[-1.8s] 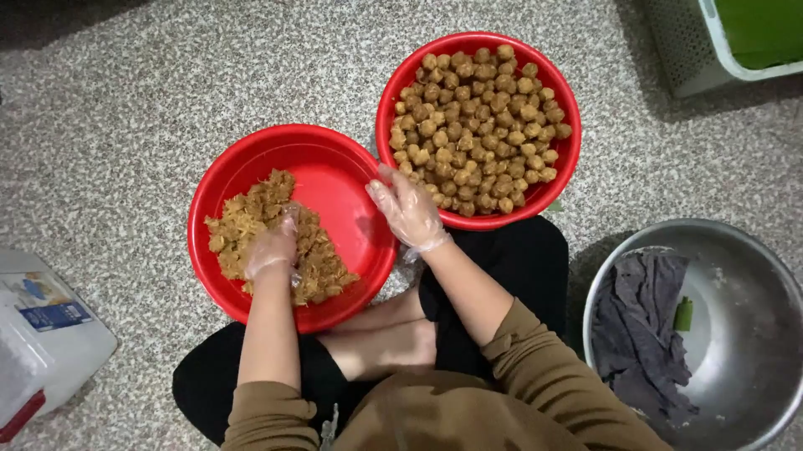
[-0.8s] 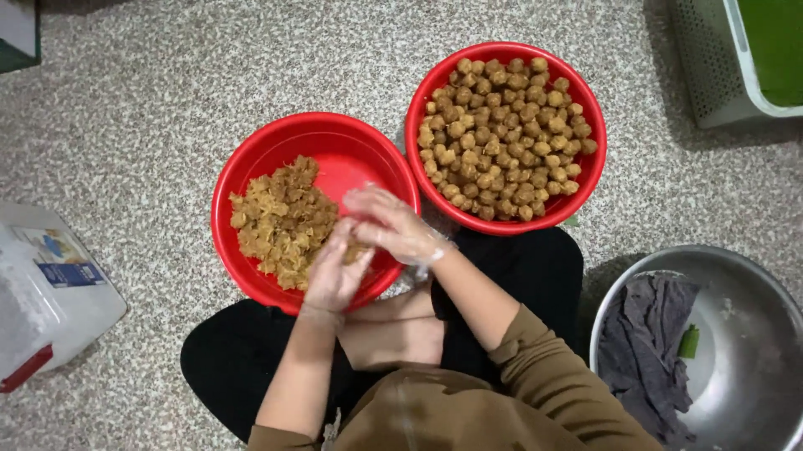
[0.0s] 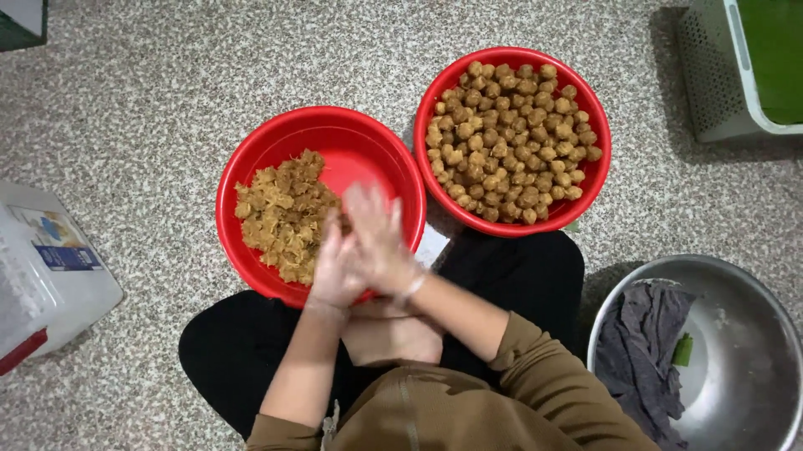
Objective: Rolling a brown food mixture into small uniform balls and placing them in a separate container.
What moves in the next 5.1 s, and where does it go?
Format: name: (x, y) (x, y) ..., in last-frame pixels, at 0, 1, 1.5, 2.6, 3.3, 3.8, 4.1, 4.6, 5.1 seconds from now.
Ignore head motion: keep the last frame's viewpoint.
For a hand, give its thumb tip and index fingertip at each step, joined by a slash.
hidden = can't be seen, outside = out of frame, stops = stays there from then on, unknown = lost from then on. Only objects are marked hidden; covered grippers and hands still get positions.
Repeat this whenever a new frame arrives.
left hand: (325, 214)/(363, 207) (308, 258)/(338, 223) (309, 299)/(304, 256) (367, 191)/(362, 176) (322, 235)/(362, 223) (309, 330)/(296, 246) (318, 219)/(347, 202) (300, 214)/(325, 194) (276, 219)/(290, 203)
right hand: (337, 253)/(345, 197) (334, 245)/(340, 181) (329, 258)/(322, 207) (507, 157)/(454, 160) (338, 263)/(333, 205) (324, 266)/(327, 201) (327, 258)/(322, 208) (342, 261)/(332, 238) (465, 163)/(502, 126)

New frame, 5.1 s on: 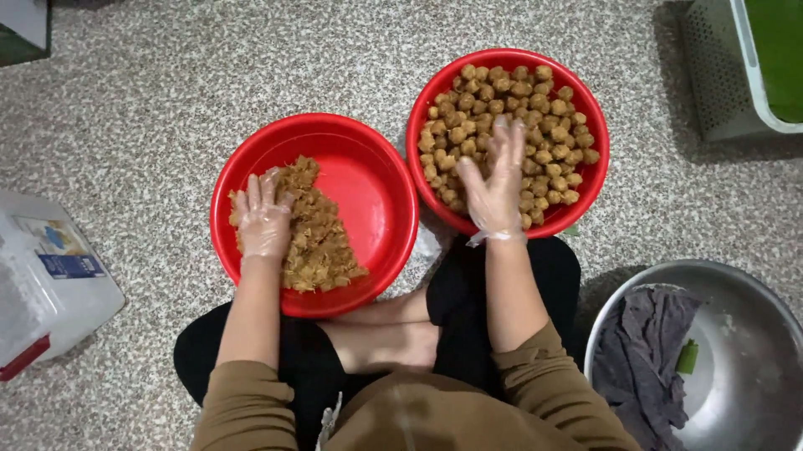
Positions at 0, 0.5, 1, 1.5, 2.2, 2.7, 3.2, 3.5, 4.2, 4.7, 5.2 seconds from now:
left hand: (273, 219)/(287, 202) (281, 224)/(288, 205) (320, 239)/(356, 208) (342, 233)/(376, 219) (353, 238)/(386, 223) (306, 221)/(339, 198) (248, 211)/(234, 207) (238, 205)/(228, 197) (339, 252)/(355, 236) (299, 250)/(326, 217) (314, 221)/(345, 205)
right hand: (458, 160)/(494, 122) (393, 196)/(402, 154) (344, 240)/(342, 178) (314, 251)/(309, 199) (310, 258)/(309, 198) (336, 266)/(330, 219) (446, 167)/(497, 111) (427, 176)/(461, 126) (313, 280)/(309, 211) (319, 276)/(318, 203) (312, 326)/(294, 263)

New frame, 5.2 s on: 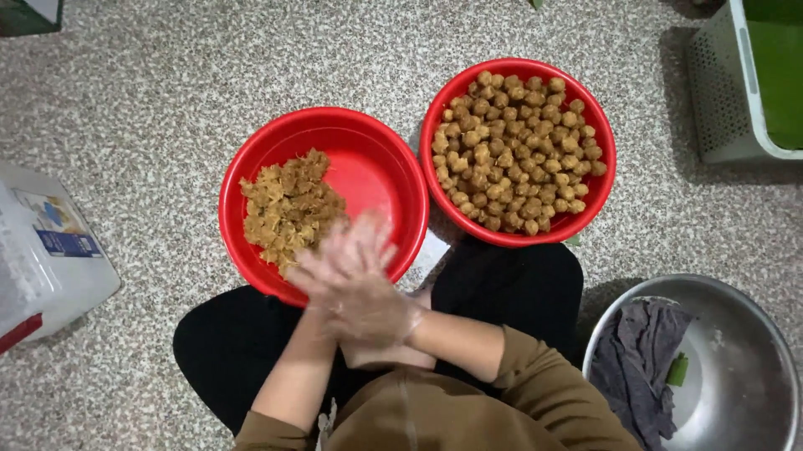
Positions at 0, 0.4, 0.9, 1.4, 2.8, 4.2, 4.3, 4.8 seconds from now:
left hand: (326, 217)/(358, 204) (297, 220)/(338, 202) (289, 204)/(275, 176) (277, 209)/(255, 193) (315, 225)/(362, 203) (320, 230)/(317, 200) (291, 207)/(260, 169) (274, 193)/(263, 181)
right hand: (318, 321)/(306, 257) (339, 269)/(331, 230) (472, 165)/(532, 135) (441, 174)/(479, 132) (320, 312)/(310, 253) (439, 186)/(448, 179) (487, 158)/(506, 151) (470, 167)/(486, 147)

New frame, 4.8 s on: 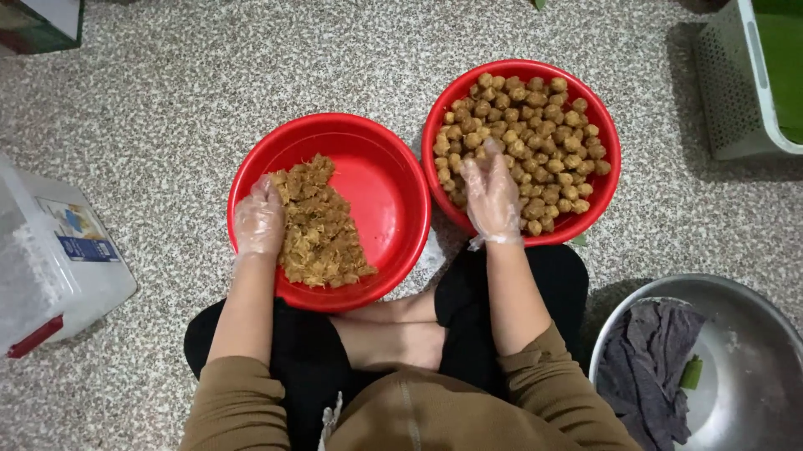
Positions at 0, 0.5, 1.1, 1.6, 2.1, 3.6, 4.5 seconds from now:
brown food mixture ball: hidden hidden (339, 222) (345, 228) (351, 234) hidden hidden
left hand: (278, 194)/(267, 183) (345, 229)/(369, 209) (336, 214)/(364, 206) (332, 231)/(351, 207) (327, 223)/(364, 198) (356, 238)/(378, 210) (345, 220)/(376, 205)
right hand: (467, 162)/(483, 142) (334, 268)/(327, 212) (337, 283)/(340, 201) (317, 321)/(299, 249) (340, 266)/(342, 202) (332, 271)/(342, 196) (348, 251)/(339, 206)

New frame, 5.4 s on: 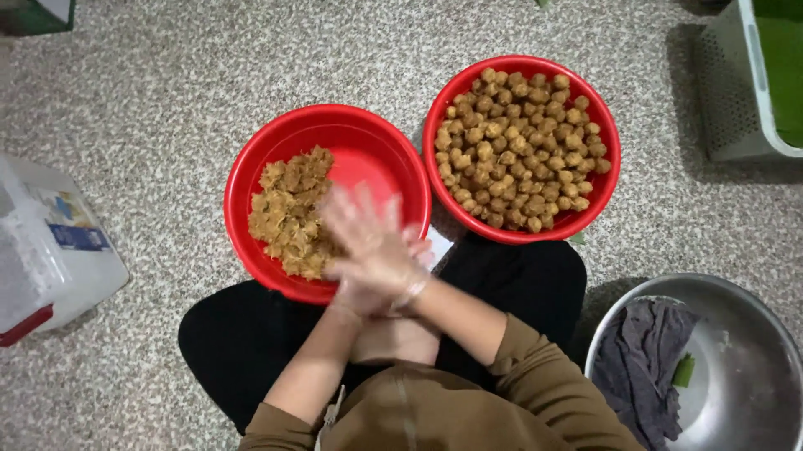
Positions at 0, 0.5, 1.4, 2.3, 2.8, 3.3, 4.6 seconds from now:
left hand: (322, 219)/(359, 198) (296, 210)/(268, 187) (342, 223)/(335, 200) (331, 215)/(364, 201) (353, 223)/(375, 209) (303, 214)/(347, 200) (365, 242)/(378, 218)
right hand: (324, 272)/(316, 217) (430, 181)/(478, 125) (368, 221)/(374, 169) (319, 294)/(308, 235) (321, 277)/(317, 206) (341, 267)/(334, 219) (330, 255)/(326, 199)

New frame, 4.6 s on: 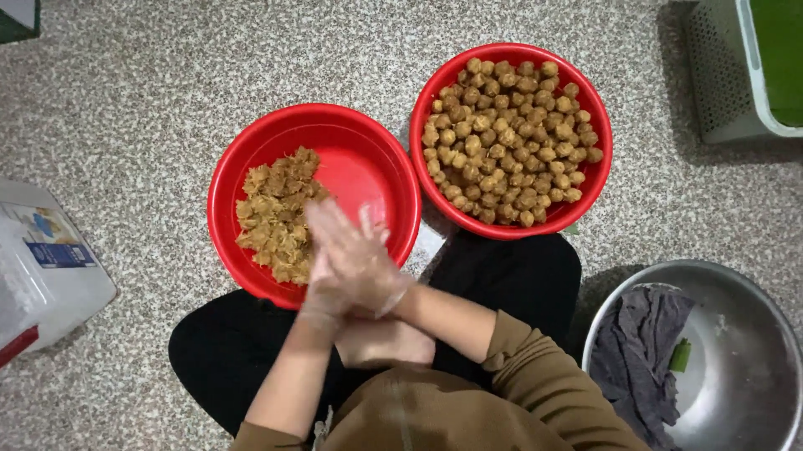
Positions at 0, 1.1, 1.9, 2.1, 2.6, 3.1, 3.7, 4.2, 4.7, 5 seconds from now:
left hand: (355, 247)/(368, 223) (298, 254)/(338, 221) (311, 224)/(322, 204) (281, 234)/(250, 211) (278, 240)/(272, 234) (333, 226)/(352, 215) (336, 231)/(358, 208) (322, 237)/(343, 210) (264, 240)/(328, 197) (282, 216)/(340, 190)
right hand: (320, 263)/(312, 207) (303, 292)/(291, 245) (360, 232)/(356, 207) (458, 174)/(481, 132) (370, 228)/(370, 187) (338, 245)/(335, 197) (311, 289)/(299, 218) (336, 259)/(321, 222) (352, 257)/(345, 219) (463, 163)/(518, 104)

